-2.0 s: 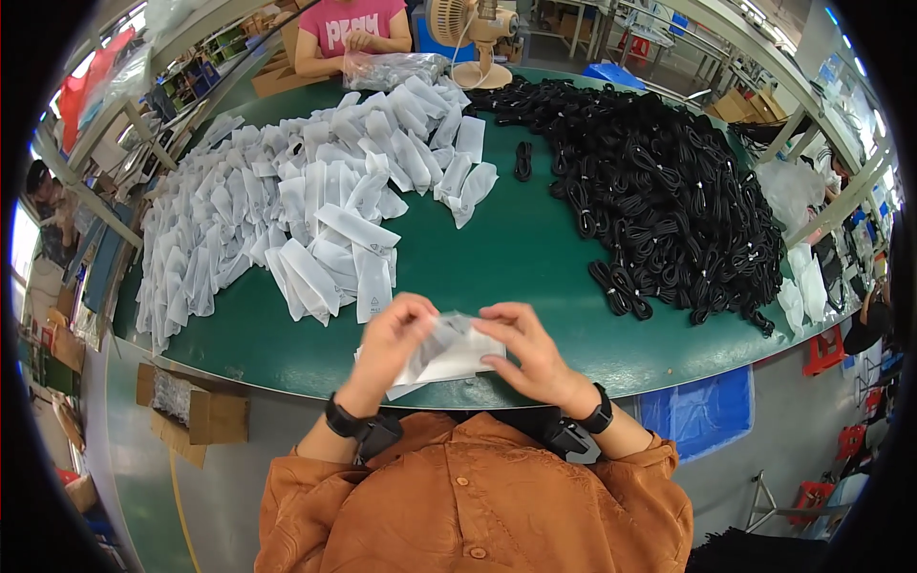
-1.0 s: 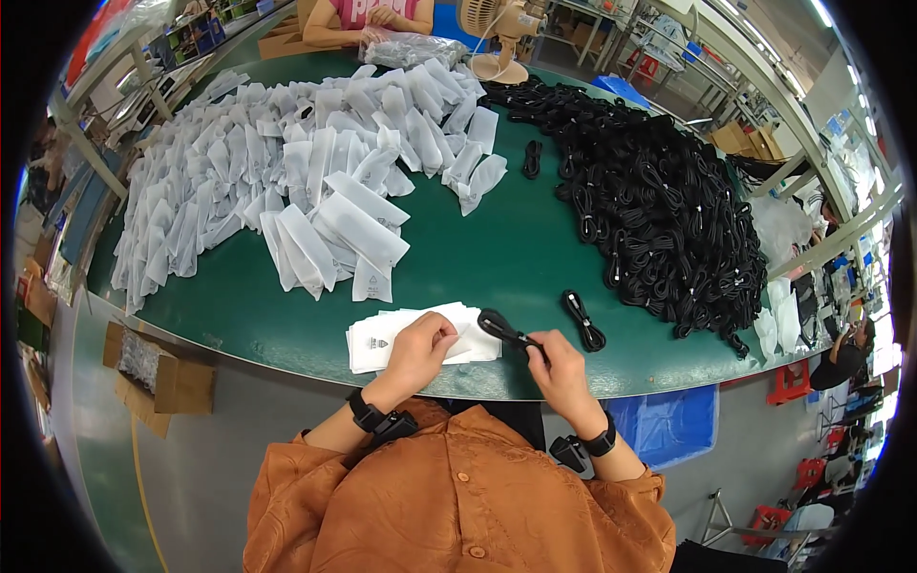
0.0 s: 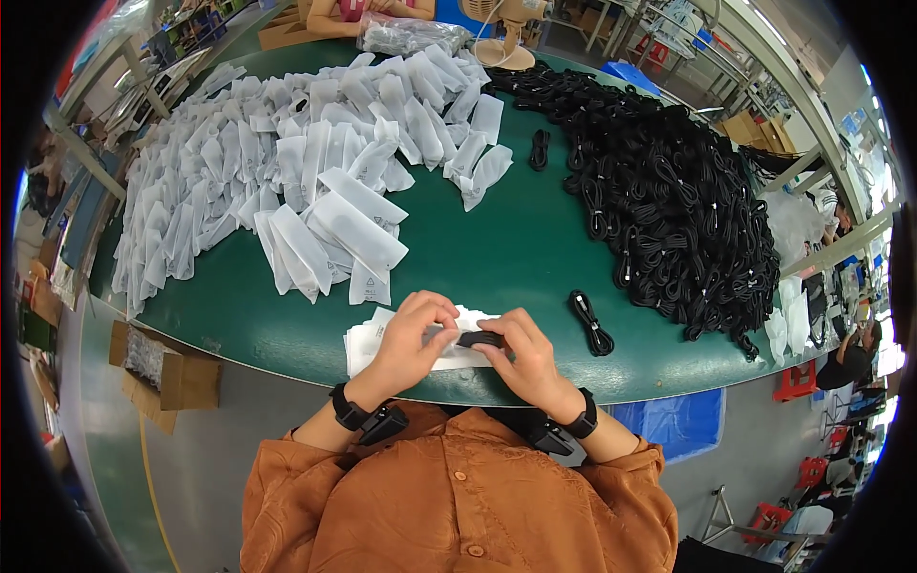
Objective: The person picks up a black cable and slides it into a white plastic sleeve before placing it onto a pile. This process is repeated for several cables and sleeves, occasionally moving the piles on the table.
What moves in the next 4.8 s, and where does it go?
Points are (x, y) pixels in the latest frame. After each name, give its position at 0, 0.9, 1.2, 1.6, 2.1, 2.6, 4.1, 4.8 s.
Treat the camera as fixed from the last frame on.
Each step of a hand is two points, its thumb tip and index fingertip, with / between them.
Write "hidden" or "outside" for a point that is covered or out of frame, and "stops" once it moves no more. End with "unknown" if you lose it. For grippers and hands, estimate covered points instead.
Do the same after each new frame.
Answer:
white plastic sleeve: (441, 338) (332, 214) (332, 214) (332, 214) (332, 214) (332, 214) (332, 214) (344, 228)
coiled black cable: (590, 322) (524, 335) (500, 351) (496, 354) (463, 316) (454, 296) (484, 303) hidden
white plastic sleeve: hidden (425, 344) (423, 344) (426, 333) (437, 312) (454, 318) (487, 320) hidden
left hand: (453, 334)/(448, 331) (461, 337)/(459, 335) (453, 342)/(449, 340) (462, 351)/(461, 346) (451, 305)/(448, 303) (442, 274)/(458, 269) (463, 295)/(460, 289) (353, 309)/(329, 251)
right hand: (485, 345)/(481, 326) (529, 347)/(530, 321) (508, 363)/(505, 336) (493, 363)/(490, 344) (484, 319)/(483, 298) (473, 314)/(473, 303) (503, 291)/(512, 281) (398, 298)/(379, 231)

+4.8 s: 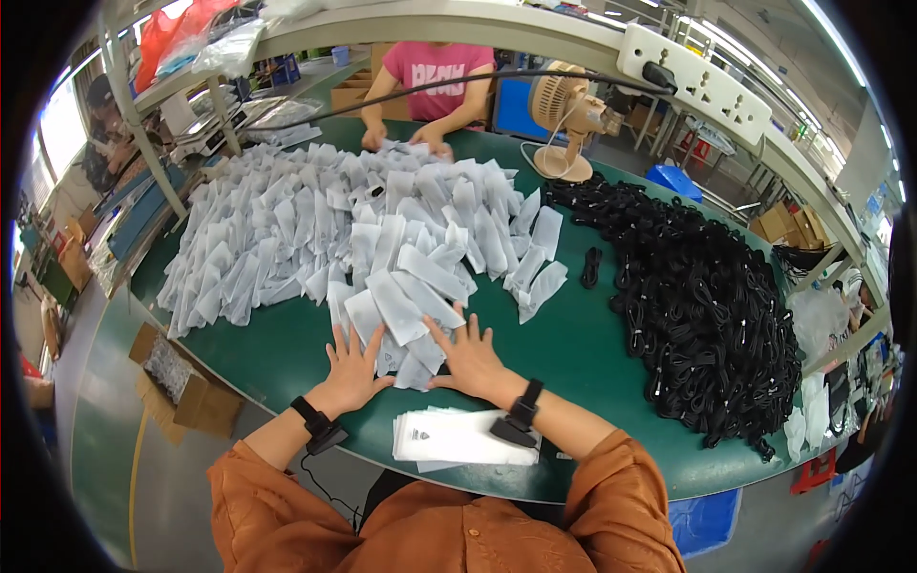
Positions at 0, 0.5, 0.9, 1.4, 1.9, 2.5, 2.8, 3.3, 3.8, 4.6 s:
pile of white sleeved cables: (358, 241) (370, 227) (365, 222) (358, 219) (361, 229) stops
bunch of coiled black cables: (580, 198) (580, 198) (580, 198) (580, 198) (563, 203) (556, 218) (576, 244) (577, 318) (568, 361) (545, 330)
left hand: (388, 383)/(375, 325) (369, 321)/(361, 290) (364, 318)/(348, 287) (356, 326)/(338, 291) (352, 336)/(333, 296) (338, 346)/(324, 305) (349, 333)/(332, 295) (364, 312)/(347, 277) (344, 287)/(334, 263) (382, 360)/(395, 310)
right hand: (435, 382)/(427, 317) (397, 332)/(390, 269) (425, 315)/(417, 274) (472, 272)/(487, 248) (527, 220)/(545, 199) (533, 227)/(545, 213) (550, 260)/(560, 245) (563, 329)/(572, 307) (583, 339)/(607, 307) (566, 321)/(593, 299)

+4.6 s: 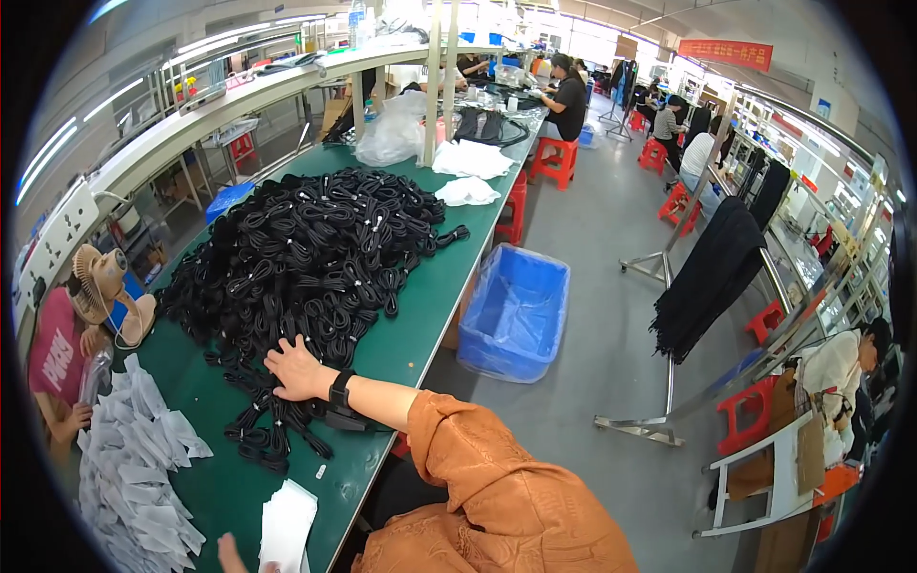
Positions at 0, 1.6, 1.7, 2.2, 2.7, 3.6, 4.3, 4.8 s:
bunch of coiled black cables: (279, 415) (260, 428) stops
white plastic sleeve: hidden (337, 543) (337, 543) (317, 538) (225, 517) (180, 534) stops
coiled black cable: (264, 458) (264, 458) (264, 458) (264, 458) (264, 458) (312, 497) (331, 516) (275, 535)
left hand: (273, 564)/(228, 536) (343, 521)/(338, 521) (342, 521)/(337, 522) (349, 522)/(341, 520) (184, 522)/(186, 515) (351, 514)/(343, 515) (359, 524)/(355, 524) (311, 526)/(304, 526)
right hand: (280, 392)/(271, 358) (367, 494)/(346, 485) (368, 495)/(346, 487) (373, 501)/(354, 498) (322, 467)/(295, 461) (370, 474)/(344, 470) (394, 493)/(364, 499) (352, 510)/(322, 508)

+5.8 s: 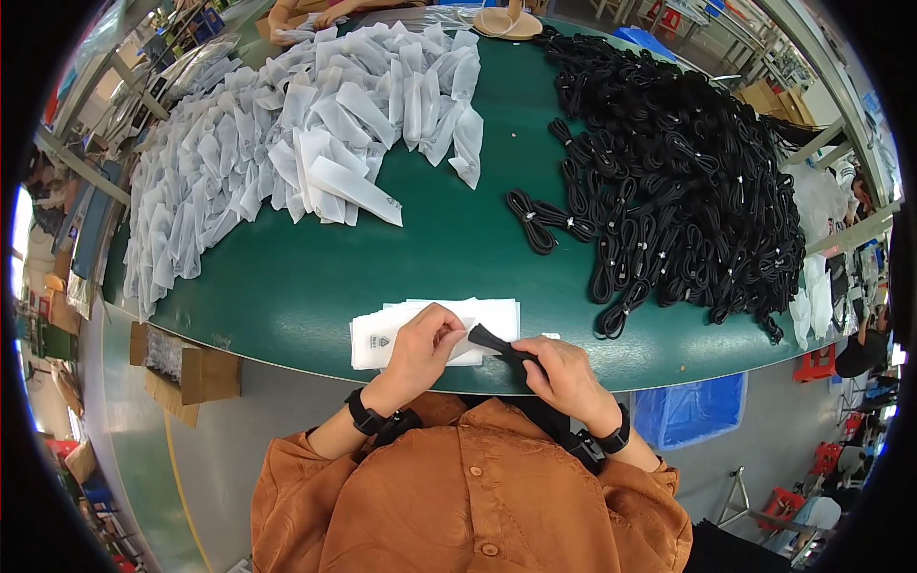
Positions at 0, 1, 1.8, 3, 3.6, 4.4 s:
coiled black cable: (504, 348) (476, 313) hidden hidden hidden hidden
white plastic sleeve: (434, 332) (442, 319) (320, 196) (362, 188) stops
coiled black cable: (529, 221) (529, 221) (553, 252) (505, 346) (474, 295) hidden
white plastic sleeve: hidden hidden (452, 320) (431, 340) (458, 304) (376, 214)
left hand: (459, 336)/(457, 331) (465, 312)/(459, 308) (323, 174)/(317, 159) (461, 340)/(458, 335) (450, 284)/(448, 278) (464, 327)/(458, 325)
right hand: (532, 355)/(524, 340) (493, 321)/(487, 297) (555, 269)/(562, 243) (511, 348)/(507, 333) (508, 320)/(502, 292) (644, 333)/(653, 312)

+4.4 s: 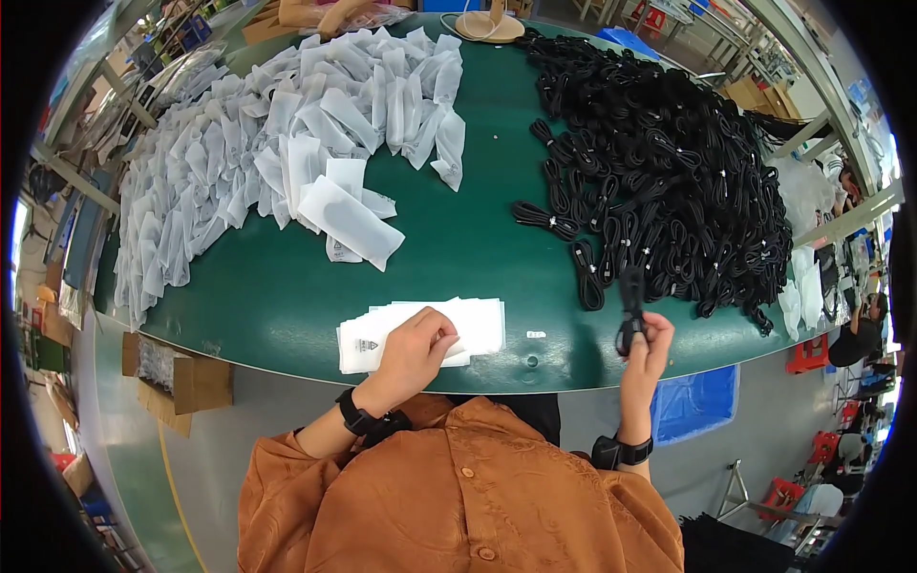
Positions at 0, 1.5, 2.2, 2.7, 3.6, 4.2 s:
white plastic sleeve: (421, 335) (378, 214) (419, 201) stops
coiled black cable: (586, 275) (599, 252) (524, 320) (492, 335) (494, 320) hidden
white plastic sleeve: hidden (430, 333) (428, 325) (422, 337) (460, 314) (405, 201)
coiled black cable: (546, 219) (546, 219) (546, 219) (546, 219) (546, 219) (545, 248)
left hand: (454, 337)/(448, 335) (369, 213)/(364, 205) (450, 324)/(445, 321) (453, 329)/(451, 328) (473, 304)/(470, 296) (485, 341)/(480, 327)
right hand: (636, 336)/(644, 315) (549, 267)/(560, 239) (532, 331)/(529, 310) (514, 345)/(504, 326) (500, 327)/(491, 306) (556, 261)/(556, 238)

